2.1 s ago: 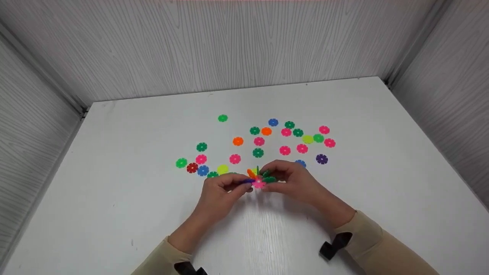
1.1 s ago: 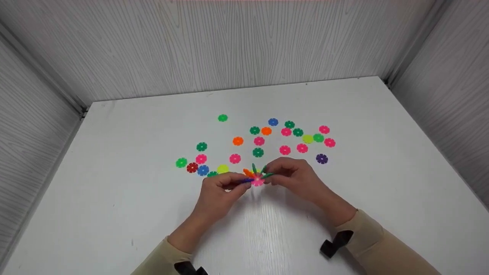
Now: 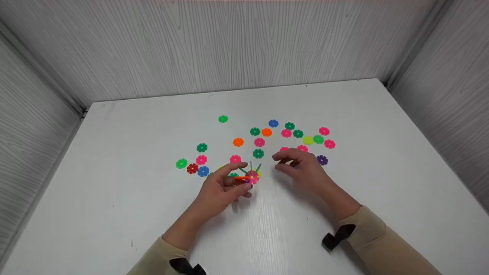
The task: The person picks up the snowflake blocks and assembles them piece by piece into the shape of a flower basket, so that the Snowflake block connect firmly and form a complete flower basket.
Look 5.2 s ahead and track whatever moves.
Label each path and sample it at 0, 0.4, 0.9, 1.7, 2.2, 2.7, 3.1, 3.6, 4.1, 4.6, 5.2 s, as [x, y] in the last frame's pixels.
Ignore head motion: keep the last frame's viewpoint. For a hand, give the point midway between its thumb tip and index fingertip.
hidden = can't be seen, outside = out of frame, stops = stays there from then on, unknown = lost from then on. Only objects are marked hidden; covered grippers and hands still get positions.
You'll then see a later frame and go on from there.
multicolored snowflake block assembly: [251, 177] [242, 166] [242, 167] [252, 179] [251, 178] [254, 182] [255, 183] [255, 183] [254, 186] [251, 182] [249, 178]
left hand: [246, 172] [236, 161] [237, 162] [246, 174] [245, 177] [249, 180] [249, 181] [251, 178] [252, 182] [250, 178] [248, 174]
right hand: [270, 160] [257, 166] [257, 172] [260, 171] [261, 170] [260, 173] [260, 173] [260, 173] [259, 174] [274, 161] [276, 171]

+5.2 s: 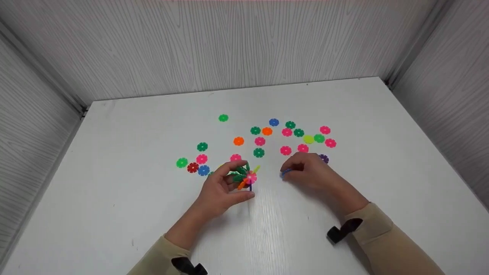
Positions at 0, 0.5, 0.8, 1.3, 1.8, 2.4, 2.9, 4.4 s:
blue snowflake block: [286, 172] [263, 175] [262, 177] [263, 178] [258, 172] [258, 173] [259, 169] [260, 164]
purple snowflake block: [324, 158] [324, 158] [324, 158] [324, 158] [322, 159] [314, 160] [263, 173] [261, 171]
dark blue snowflake block: [251, 187] [256, 189] [254, 191] [257, 191] [250, 186] [251, 186] [255, 185] [258, 181]
right hand: [277, 170] [261, 172] [259, 174] [263, 172] [318, 151] [304, 158] [260, 171] [259, 171]

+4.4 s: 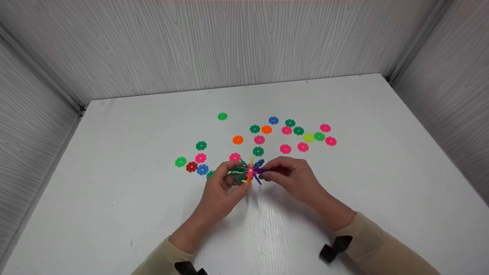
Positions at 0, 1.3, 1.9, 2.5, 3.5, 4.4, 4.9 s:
multicolored snowflake block assembly: [251, 170] [246, 171] [248, 175] [246, 181] [243, 189] [237, 178] [239, 177]
yellow snowflake block: [252, 161] [251, 163] [255, 167] [256, 177] hidden [247, 177] [247, 173]
blue snowflake block: [259, 163] [256, 168] [258, 174] [256, 185] [251, 199] [246, 185] [248, 181]
purple snowflake block: [260, 171] [255, 177] [256, 182] [251, 191] [242, 203] [238, 190] [241, 188]
pink snowflake block: [303, 147] [303, 147] [302, 147] [268, 161] [255, 178] [242, 164] [242, 161]
dark green snowflake block: [258, 151] [258, 151] [258, 151] [258, 151] [258, 151] [258, 153] [263, 161]
dark blue snowflake block: [258, 180] [248, 183] [249, 188] hidden hidden hidden hidden
left hand: [246, 171] [241, 164] [242, 166] [244, 169] [249, 176] [237, 164] [237, 164]
right hand: [258, 170] [270, 162] [297, 143] [264, 156] [249, 173] [253, 149] [256, 159]

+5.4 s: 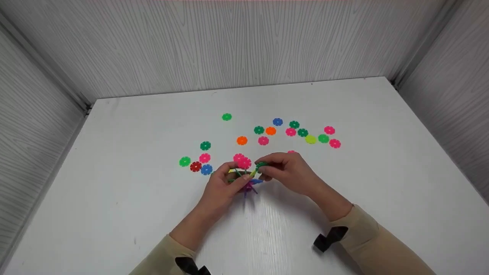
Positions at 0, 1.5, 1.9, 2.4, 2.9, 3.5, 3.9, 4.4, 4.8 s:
multicolored snowflake block assembly: [245, 180] [255, 191] [254, 189] [245, 192] [236, 187] [244, 185] [244, 183] stops
yellow snowflake block: [253, 173] hidden [255, 181] [247, 180] [239, 179] [245, 175] [244, 174] hidden hidden
blue snowflake block: [257, 181] [264, 186] [262, 183] [255, 190] [246, 182] [253, 179] [253, 177] hidden hidden
purple snowflake block: hidden [268, 194] [267, 190] [258, 198] [248, 190] [257, 186] [256, 185] stops
pink snowflake block: [244, 163] [243, 181] [241, 179] [236, 180] [225, 174] [231, 175] stops
dark green snowflake block: [261, 167] [256, 175] [254, 173] [249, 177] [239, 171] [244, 168] stops
pink snowflake block: [238, 157] [238, 157] [238, 157] [238, 159] [253, 159] [263, 162] [259, 165] [256, 169] [256, 168]
dark blue snowflake block: hidden [265, 203] [264, 199] [252, 206] [244, 199] [254, 195] [253, 194] stops
left hand: [245, 169] [251, 174] [251, 178] [244, 180] [236, 175] [242, 176] [244, 172] stops
right hand: [254, 165] [254, 164] [252, 145] [234, 153] [245, 158] [256, 163] [253, 165] stops

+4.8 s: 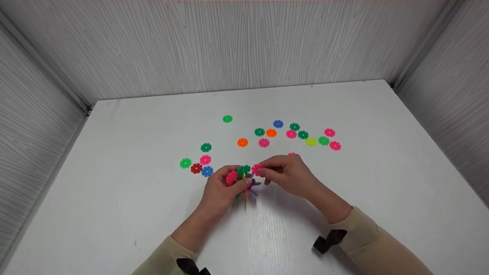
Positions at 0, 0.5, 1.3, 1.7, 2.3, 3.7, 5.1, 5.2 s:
multicolored snowflake block assembly: [245, 183] [245, 184] [250, 188] [248, 188] [239, 179] [244, 186] [231, 176] [232, 176]
purple snowflake block: [256, 183] [256, 184] [262, 185] [258, 183] [248, 173] hidden hidden hidden
pink snowflake block: [231, 177] [232, 178] [236, 185] hidden hidden hidden [227, 191] [228, 192]
dark green snowflake block: [244, 170] [244, 170] [244, 176] [238, 178] [228, 172] [232, 181] [217, 174] [218, 175]
pink snowflake block: [257, 170] [255, 172] [255, 174] [249, 174] [238, 165] [243, 175] [224, 165] [225, 165]
pink snowflake block: [293, 154] [293, 154] [293, 154] [292, 155] [292, 156] [253, 174] [236, 161] [237, 161]
dark blue snowflake block: [254, 192] [260, 206] [266, 213] [266, 213] [266, 213] [266, 213] [268, 207] [270, 198]
left hand: [245, 171] [245, 171] [250, 175] [247, 173] [237, 166] [246, 172] [230, 162] [231, 162]
right hand: [253, 168] [250, 171] [252, 171] [258, 164] [287, 152] [249, 169] [262, 203] [263, 195]

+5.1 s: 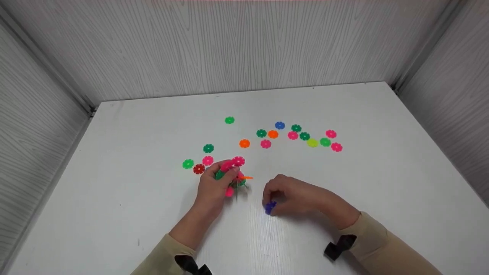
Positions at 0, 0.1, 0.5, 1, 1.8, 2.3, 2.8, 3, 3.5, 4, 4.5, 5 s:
multicolored snowflake block assembly: [234, 176] [235, 177] [246, 180] [250, 183] [251, 184] [252, 185] [253, 184] [252, 184] [250, 182] [252, 183] stops
purple snowflake block: hidden hidden [248, 174] [254, 177] [254, 176] [256, 178] [256, 176] [256, 176] [254, 175] [256, 176] stops
pink snowflake block: [229, 192] [230, 193] [240, 196] [243, 198] [245, 200] [247, 203] [247, 200] [247, 200] [246, 198] [246, 198] stops
dark green snowflake block: [219, 175] [220, 176] [230, 180] [235, 180] [236, 183] [239, 184] [238, 183] [238, 183] [235, 182] [237, 183] stops
pink snowflake block: [227, 166] [228, 166] [239, 170] [244, 171] [242, 173] [245, 175] [245, 173] [245, 172] [242, 171] [243, 171] [243, 172] [246, 174]
pink snowflake block: [238, 161] [239, 161] [250, 164] [256, 167] [253, 167] [257, 169] [256, 167] [256, 167] [253, 165] [255, 165] [255, 166] [258, 168]
dark blue snowflake block: [270, 207] [272, 198] [264, 169] [263, 176] [262, 179] [262, 178] [262, 176] [263, 178] [267, 170] [263, 173] [262, 173] [262, 180]
left hand: [232, 162] [233, 163] [244, 170] [249, 175] [252, 179] stops
right hand: [265, 204] [265, 195] [261, 168] [259, 175] [260, 172] [260, 172] [260, 171] [262, 170] [267, 166] [263, 170] [262, 169] [258, 172]

